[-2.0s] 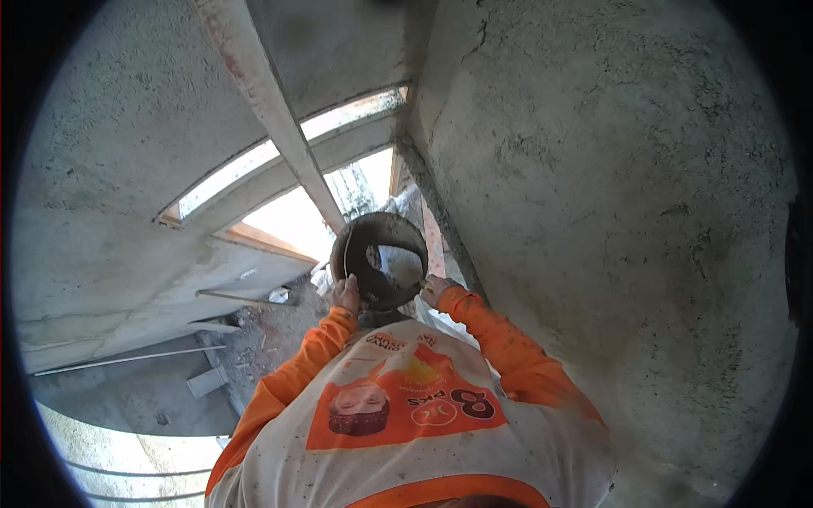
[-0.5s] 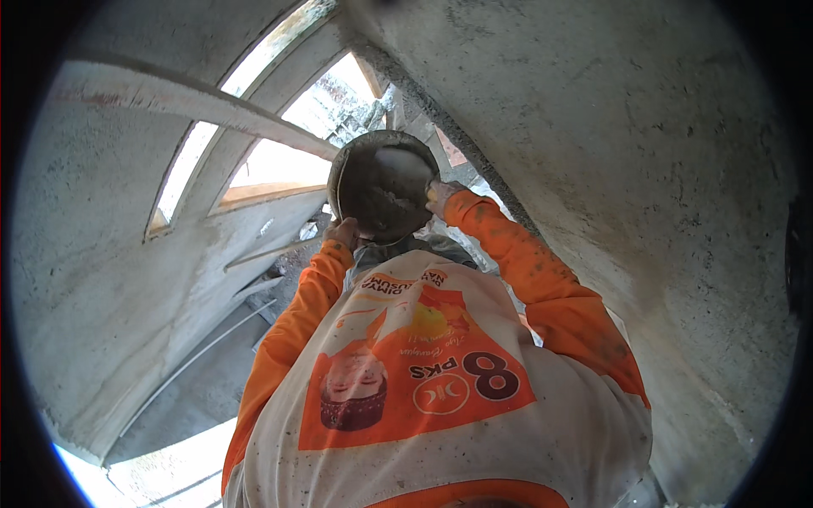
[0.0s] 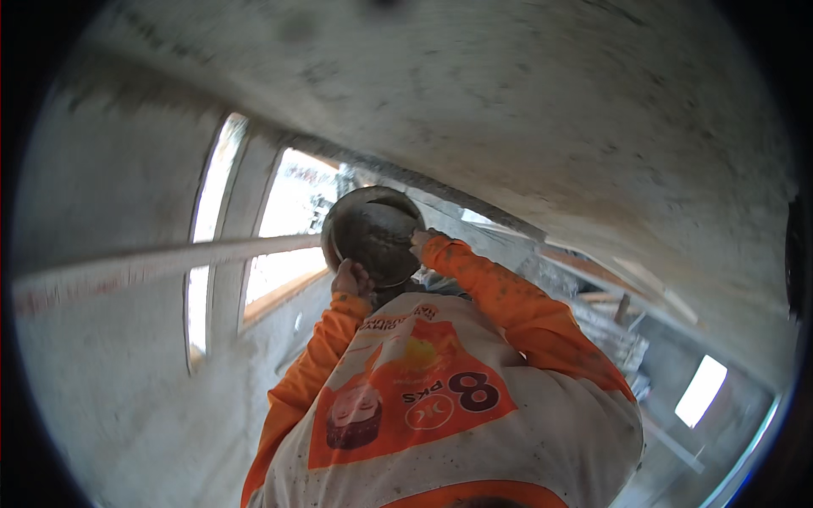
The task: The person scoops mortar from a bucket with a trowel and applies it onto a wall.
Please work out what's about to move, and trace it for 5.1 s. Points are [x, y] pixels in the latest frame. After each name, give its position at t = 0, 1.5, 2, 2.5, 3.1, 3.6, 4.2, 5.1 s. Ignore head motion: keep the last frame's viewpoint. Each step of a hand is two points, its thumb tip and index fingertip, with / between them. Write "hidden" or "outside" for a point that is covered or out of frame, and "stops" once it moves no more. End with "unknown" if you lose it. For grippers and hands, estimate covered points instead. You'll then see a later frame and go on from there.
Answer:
black mortar bucket: [373, 236] [509, 283] [500, 268] [475, 268] [465, 268] [467, 269] [456, 268] [495, 271]
wooden-handled trowel: [396, 226] [429, 275] [429, 275] [429, 275] [429, 275] [429, 275] [429, 275] [472, 277]
small plastic cup: hidden hidden hidden [551, 311] [475, 280] [471, 279] [514, 297] [567, 320]
left hand: [348, 258]/[356, 265] [499, 271]/[494, 275] [495, 260]/[492, 267] [465, 262]/[462, 267] [450, 260]/[441, 267] [451, 264]/[445, 271] [438, 258]/[431, 265] [478, 258]/[474, 271]
right hand: [410, 255]/[411, 237] [491, 334]/[485, 336] [540, 306]/[535, 303] [559, 321]/[558, 320] [453, 285]/[453, 284] [456, 278]/[453, 283] [550, 316]/[561, 325] [479, 298]/[481, 294]

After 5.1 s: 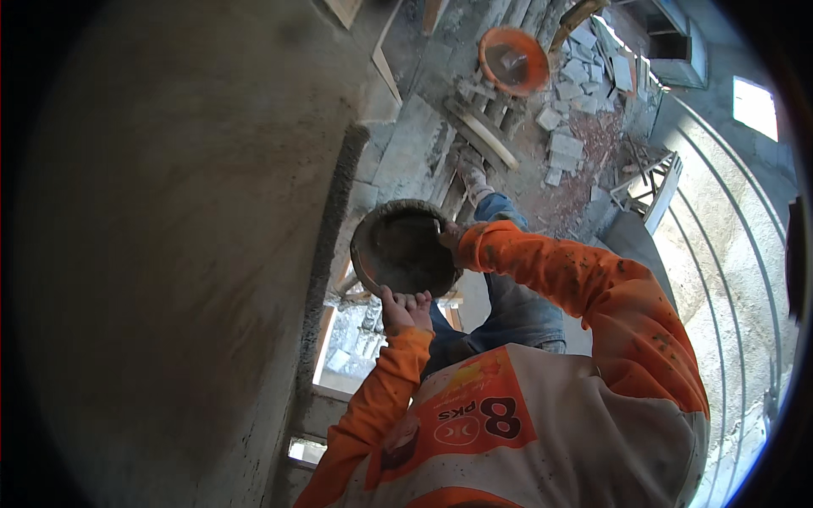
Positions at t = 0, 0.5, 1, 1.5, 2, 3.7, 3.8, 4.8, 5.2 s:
black mortar bucket: [405, 250] [376, 343] [390, 397] [412, 328] [413, 323] [414, 308] [414, 305] [418, 324] [416, 324]
wooden-handled trowel: [429, 230] [379, 274] [395, 299] [410, 277] [374, 294] [385, 262] [406, 254] [400, 274] [454, 263]
left hand: [384, 286]/[399, 305] [356, 403]/[374, 421] [411, 444]/[433, 450] [457, 373]/[462, 365] [449, 368]/[460, 350] [446, 360]/[464, 324] [446, 357]/[465, 321] [447, 369]/[470, 339] [442, 369]/[463, 336]
right hand: [453, 251]/[452, 232] [433, 273]/[416, 258] [428, 280]/[410, 275] [439, 265]/[413, 249] [369, 281]/[334, 280] [407, 263]/[377, 255] [419, 259]/[391, 252] [405, 265]/[392, 272] [468, 299]/[466, 273]

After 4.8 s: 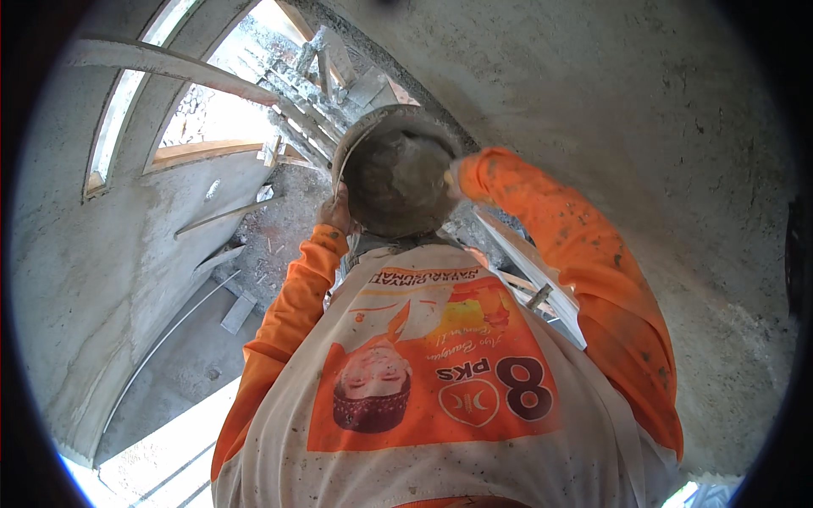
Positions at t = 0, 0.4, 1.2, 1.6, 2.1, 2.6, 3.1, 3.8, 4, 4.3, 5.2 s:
black mortar bucket: [399, 173] [399, 171] [398, 161] [402, 163] [397, 170] [394, 163] [393, 165] [399, 164] [399, 176] [387, 165] [388, 160]
wooden-handled trowel: [427, 170] [435, 215] [402, 165] [425, 141] [422, 212] [405, 130] [415, 140] [413, 143] [420, 197] [409, 216] [408, 130]
right hand: [464, 196]/[447, 176] [434, 225]/[438, 224] [435, 198]/[428, 183] [456, 159]/[454, 145] [420, 228]/[424, 225] [435, 159]/[437, 144] [441, 167]/[436, 155] [440, 167]/[439, 151] [445, 212]/[447, 204] [412, 219]/[411, 223] [450, 166]/[448, 156]

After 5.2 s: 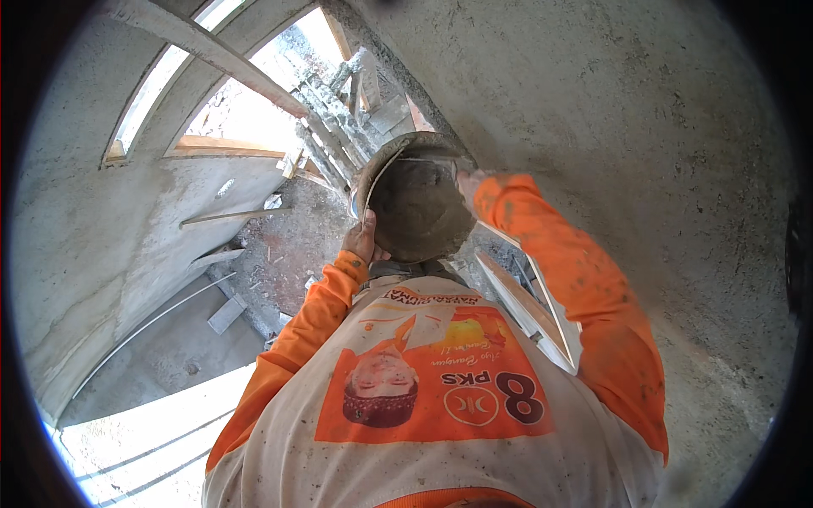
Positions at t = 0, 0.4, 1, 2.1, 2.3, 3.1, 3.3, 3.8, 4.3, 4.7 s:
black mortar bucket: [415, 197] [422, 207] [408, 188] [407, 187] [402, 197] [363, 194] [358, 180] [338, 144] [316, 123] [303, 130]
wooden-handled trowel: [438, 171] [453, 248] [435, 167] [434, 166] [417, 203] [378, 191] [378, 199] [374, 148] [349, 129] [331, 62]
left hand: [370, 210]/[382, 230] [373, 215]/[378, 229] [358, 207]/[375, 231] [374, 209]/[375, 218] [374, 224]/[371, 227] [340, 234]/[339, 239] [337, 220]/[340, 225] [311, 179]/[314, 186] [292, 152]/[295, 157] [286, 160]/[290, 163]
right hand: [472, 211]/[470, 201] [448, 249]/[455, 255] [450, 210]/[459, 205] [444, 214]/[448, 195] [444, 226]/[448, 211] [420, 210]/[425, 194] [407, 205]/[412, 193] [413, 156]/[418, 148] [387, 149]/[394, 141] [366, 84]/[379, 75]

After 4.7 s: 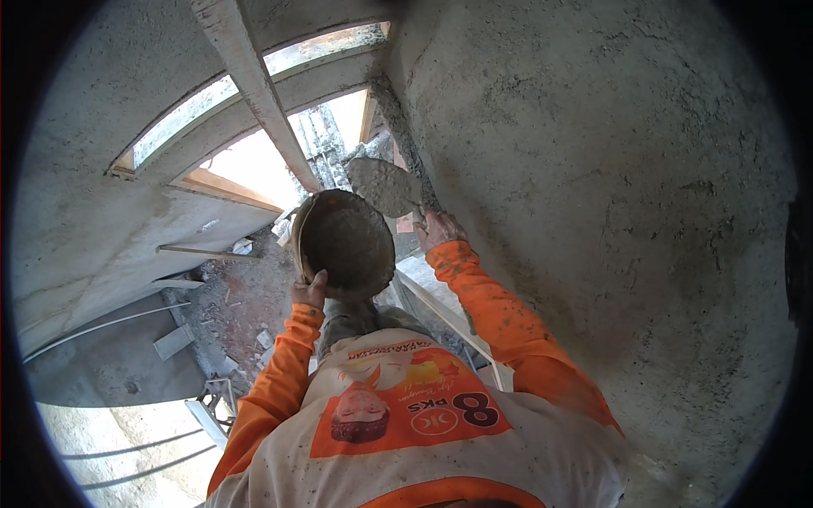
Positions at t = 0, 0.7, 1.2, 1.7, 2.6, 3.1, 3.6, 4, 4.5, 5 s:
black mortar bucket: [343, 245] [322, 264] [341, 254] [335, 256] [345, 253] [339, 246] [337, 247] [340, 248] [353, 254] [346, 264]
wooden-handled trowel: [389, 189] [443, 93] [370, 268] [349, 211] [386, 221] [372, 237] [379, 147] [426, 148] [373, 263] [338, 232]
left hand: [322, 272]/[324, 273] [308, 295]/[311, 303] [325, 279]/[324, 289] [315, 280]/[315, 283] [326, 283]/[322, 287] [321, 275]/[320, 283] [316, 278]/[316, 276] [321, 278]/[320, 285] [329, 280]/[328, 288] [322, 274]/[321, 274]
right hand: [417, 226]/[429, 219] [441, 139]/[455, 137] [398, 279]/[396, 267] [392, 236]/[400, 224] [410, 250]/[411, 236] [412, 260]/[418, 249] [426, 161]/[431, 164] [457, 202]/[463, 194] [412, 285]/[413, 275] [398, 250]/[406, 230]

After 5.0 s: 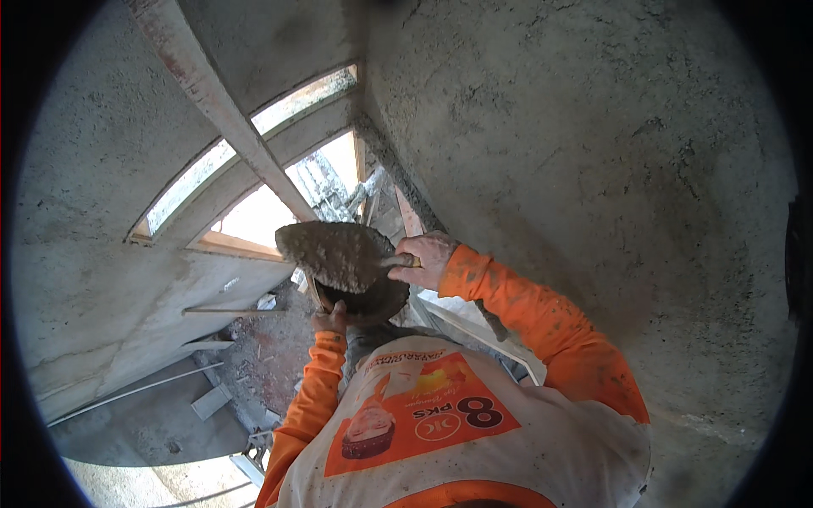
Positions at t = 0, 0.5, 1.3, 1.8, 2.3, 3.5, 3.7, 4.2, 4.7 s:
black mortar bucket: [362, 290] [357, 269] [366, 272] [364, 268] [367, 270] [364, 267] [361, 267] [381, 278] [369, 263]
wooden-handled trowel: [346, 257] [511, 75] [393, 265] [339, 192] [404, 212] [370, 118] [580, 18] [397, 258] [400, 235]
left hand: [341, 302]/[340, 303] [342, 300]/[343, 304] [349, 297]/[348, 305] [347, 292]/[344, 297] [351, 297]/[342, 296] [346, 295]/[342, 297] [342, 296]/[341, 297] [363, 302]/[353, 304] [348, 290]/[345, 295]
right hand: [401, 263]/[406, 245] [503, 137]/[507, 140] [434, 284]/[438, 274] [420, 185]/[421, 184] [445, 237]/[447, 231] [447, 126]/[443, 121] [549, 39]/[540, 51] [421, 285]/[418, 273] [442, 256]/[448, 246]

